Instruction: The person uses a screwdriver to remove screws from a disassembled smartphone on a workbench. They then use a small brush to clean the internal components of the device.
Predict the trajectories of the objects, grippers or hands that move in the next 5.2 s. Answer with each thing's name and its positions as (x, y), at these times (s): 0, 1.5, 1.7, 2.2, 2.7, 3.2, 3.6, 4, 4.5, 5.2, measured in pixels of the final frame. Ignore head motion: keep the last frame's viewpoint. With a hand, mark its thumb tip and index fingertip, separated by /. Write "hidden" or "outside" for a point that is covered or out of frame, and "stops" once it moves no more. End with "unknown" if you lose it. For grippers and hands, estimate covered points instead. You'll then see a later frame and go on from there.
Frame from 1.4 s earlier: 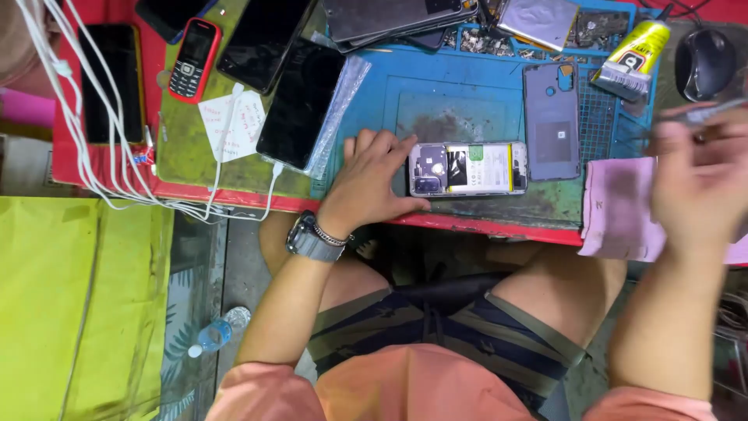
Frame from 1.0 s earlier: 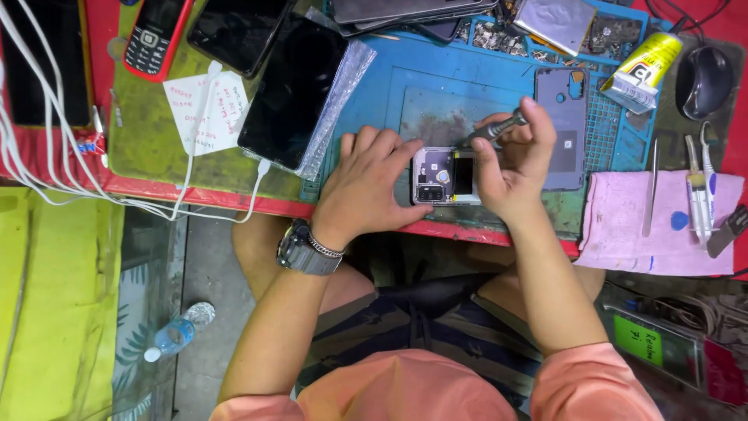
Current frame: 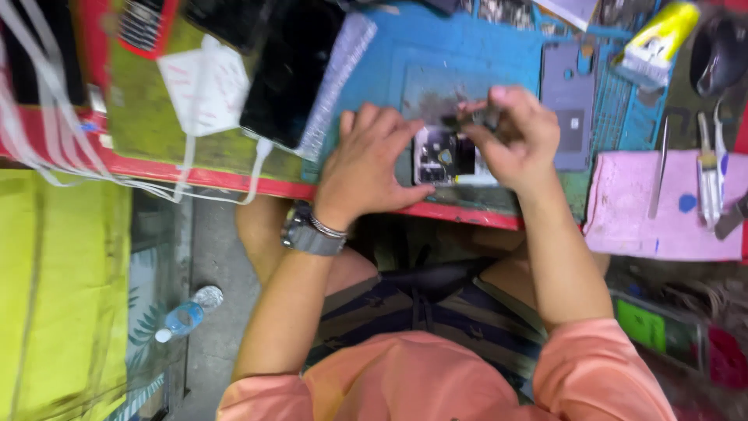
small metal precision screwdriver: (482, 115) (470, 112) (471, 117) (491, 92) (471, 62) (451, 93) (446, 99) (435, 122) (441, 105) (435, 120)
opened smartphone with exposed battery: (470, 157) (478, 135) (472, 153) (488, 153) (471, 154) (465, 153) (463, 154) (479, 154) stops
left hand: (432, 192)/(423, 125) (428, 144)/(425, 108) (434, 166)/(428, 128) (455, 138)/(451, 137) (396, 85)/(407, 64) (424, 156)/(418, 130) stops
right hand: (466, 125)/(494, 94) (468, 120)/(485, 101) (472, 126)/(475, 109) (493, 101)/(514, 51) (469, 75)/(498, 16) (447, 106)/(462, 63) (444, 112)/(454, 72) (430, 126)/(436, 115) (441, 108)/(442, 89) (434, 127)/(434, 116)

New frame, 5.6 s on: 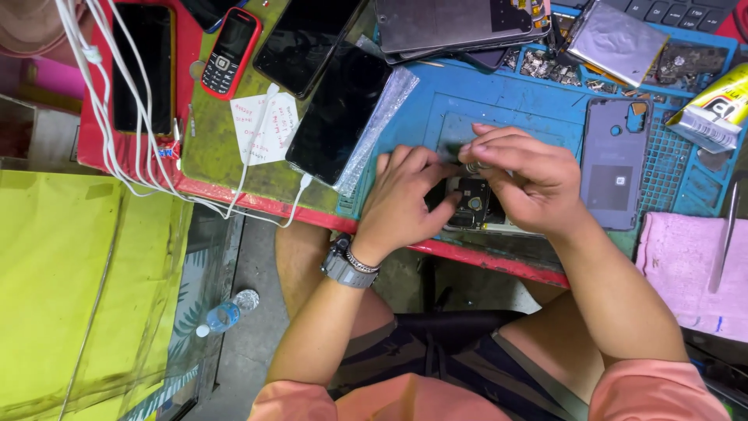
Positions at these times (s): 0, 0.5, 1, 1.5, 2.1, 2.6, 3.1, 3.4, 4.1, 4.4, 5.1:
small metal precision screwdriver: (471, 165) (475, 166) (480, 167) (487, 167) (491, 154) (472, 174) (481, 206) (478, 198) (471, 178) outside outside
opened smartphone with exposed battery: (503, 206) (515, 209) (518, 209) (524, 210) (524, 210) (524, 210) (521, 209) (522, 209) (517, 209) (516, 212) (514, 214)
left hand: (460, 201)/(456, 177) (461, 200)/(459, 176) (457, 194)/(459, 178) (461, 187)/(459, 182) (438, 138)/(432, 138) (436, 151)/(439, 146) (447, 203)/(441, 201) (451, 206)/(447, 200) (457, 196)/(455, 190) (452, 195)/(450, 195) (440, 191)/(449, 186)
right hand: (470, 169)/(469, 164) (477, 164)/(471, 162) (479, 163)/(474, 159) (482, 166)/(479, 149) (482, 162)/(492, 118) (464, 179)/(461, 155) (451, 203)/(446, 194) (458, 196)/(455, 186) (477, 176)/(474, 155) outside outside

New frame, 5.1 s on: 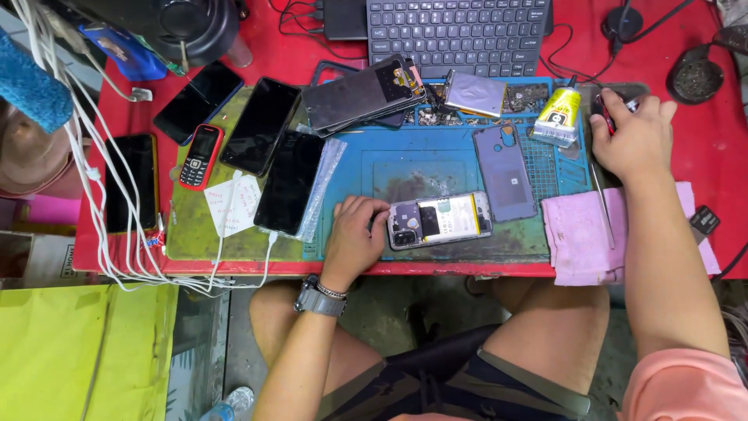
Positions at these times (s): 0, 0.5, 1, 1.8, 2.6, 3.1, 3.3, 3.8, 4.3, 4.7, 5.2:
small metal precision screwdriver: (625, 109) (630, 109) (495, 109) (422, 165) (415, 197) (410, 218) (401, 215) stops
left hand: (382, 218)/(388, 213) (380, 215)/(381, 207) (370, 205)/(373, 194) (399, 231)/(398, 208) (401, 238)/(389, 229) (401, 234)/(392, 226) stops
right hand: (595, 118)/(605, 91) (596, 118)/(607, 93) (502, 104)/(490, 79) (420, 181)/(418, 140) (392, 234)/(386, 228) (398, 222)/(391, 218) (395, 218)/(388, 211) (400, 212)/(394, 204) stops

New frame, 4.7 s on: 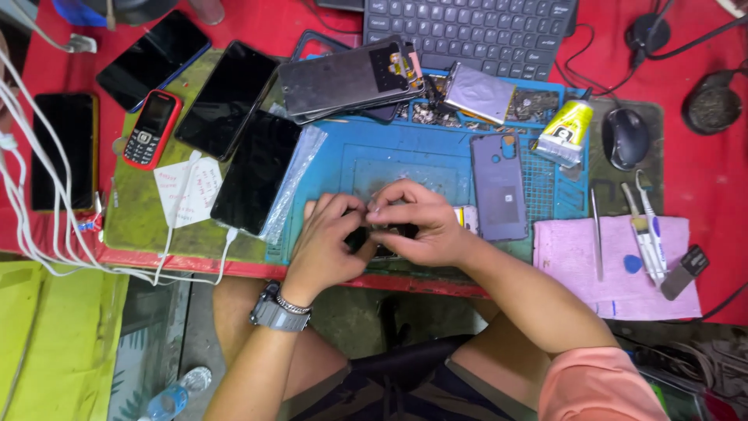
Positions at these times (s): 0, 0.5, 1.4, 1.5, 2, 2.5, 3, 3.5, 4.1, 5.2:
small metal precision screwdriver: (374, 227) (376, 224) (416, 167) (419, 165) (404, 202) (392, 225) hidden hidden (394, 225) hidden
left hand: (377, 241)/(366, 234) (378, 241)/(368, 233) (354, 188)/(354, 186) (348, 172)/(350, 171) (389, 248)/(388, 229) (400, 262)/(394, 239) (398, 252)/(389, 243) (400, 250)/(386, 247) (404, 249)/(391, 244) (404, 248)/(395, 241)
right hand: (376, 226)/(370, 218) (376, 223)/(367, 220) (421, 171)/(429, 138) (425, 167)/(432, 135) (405, 205)/(402, 181) (401, 225)/(389, 220) (390, 243)/(380, 234) (396, 238)/(384, 238) (401, 223)/(387, 223) (400, 231)/(390, 227)

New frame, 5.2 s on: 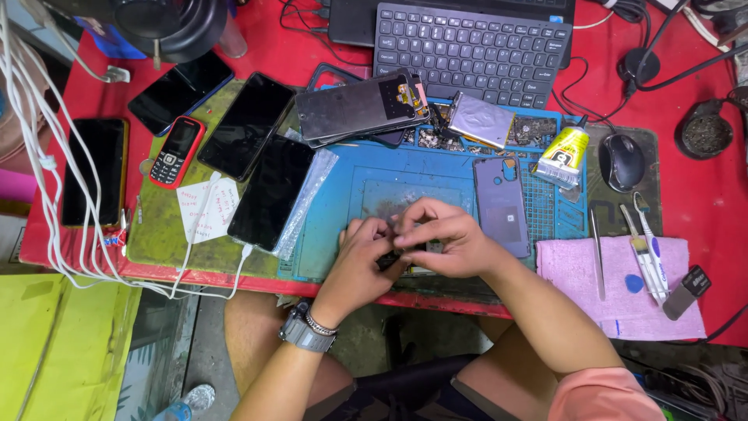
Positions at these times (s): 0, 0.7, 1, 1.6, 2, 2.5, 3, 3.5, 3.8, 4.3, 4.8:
small metal precision screwdriver: hidden (446, 180) (433, 177) (385, 229) (376, 248) hidden hidden hidden (399, 222) (426, 188) (385, 251)
left hand: (409, 265)/(401, 258) (383, 236)/(385, 233) (354, 196)/(359, 194) (366, 252)/(374, 249) (370, 263)/(372, 262) (371, 270)/(362, 268) (372, 269)/(369, 264) (375, 268)/(375, 260) (376, 260)/(377, 258) (351, 193)/(356, 189) (373, 282)/(380, 270)
right hand: (406, 248)/(397, 244) (437, 186)/(445, 154) (430, 183)/(432, 148) (391, 234)/(389, 201) (382, 254)/(363, 241) (371, 266)/(363, 263) (376, 266)/(371, 267) (385, 254)/(377, 250) (406, 226)/(399, 209) (429, 189)/(433, 165) (384, 254)/(382, 237)

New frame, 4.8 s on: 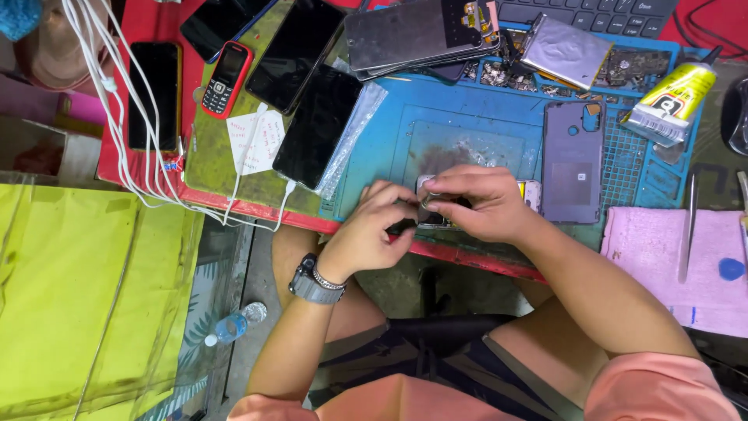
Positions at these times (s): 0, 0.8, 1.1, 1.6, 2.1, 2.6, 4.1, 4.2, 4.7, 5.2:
small metal precision screwdriver: (428, 200) hidden hidden hidden (424, 216) (497, 122) hidden hidden hidden hidden
left hand: (413, 232)/(421, 220) (413, 234)/(401, 233) (414, 233)/(405, 231) (416, 232)/(409, 227) (420, 231)/(418, 225) (404, 152)/(408, 148) (424, 239)/(419, 234) (425, 239)/(418, 235) stops
right hand: (427, 204)/(426, 185) (411, 236)/(403, 236) (413, 231)/(405, 226) (420, 222)/(412, 220) (432, 215)/(423, 202) (498, 124)/(516, 86) (429, 251)/(417, 242) (426, 248)/(418, 242) (424, 233)/(406, 230) (436, 224)/(423, 229)

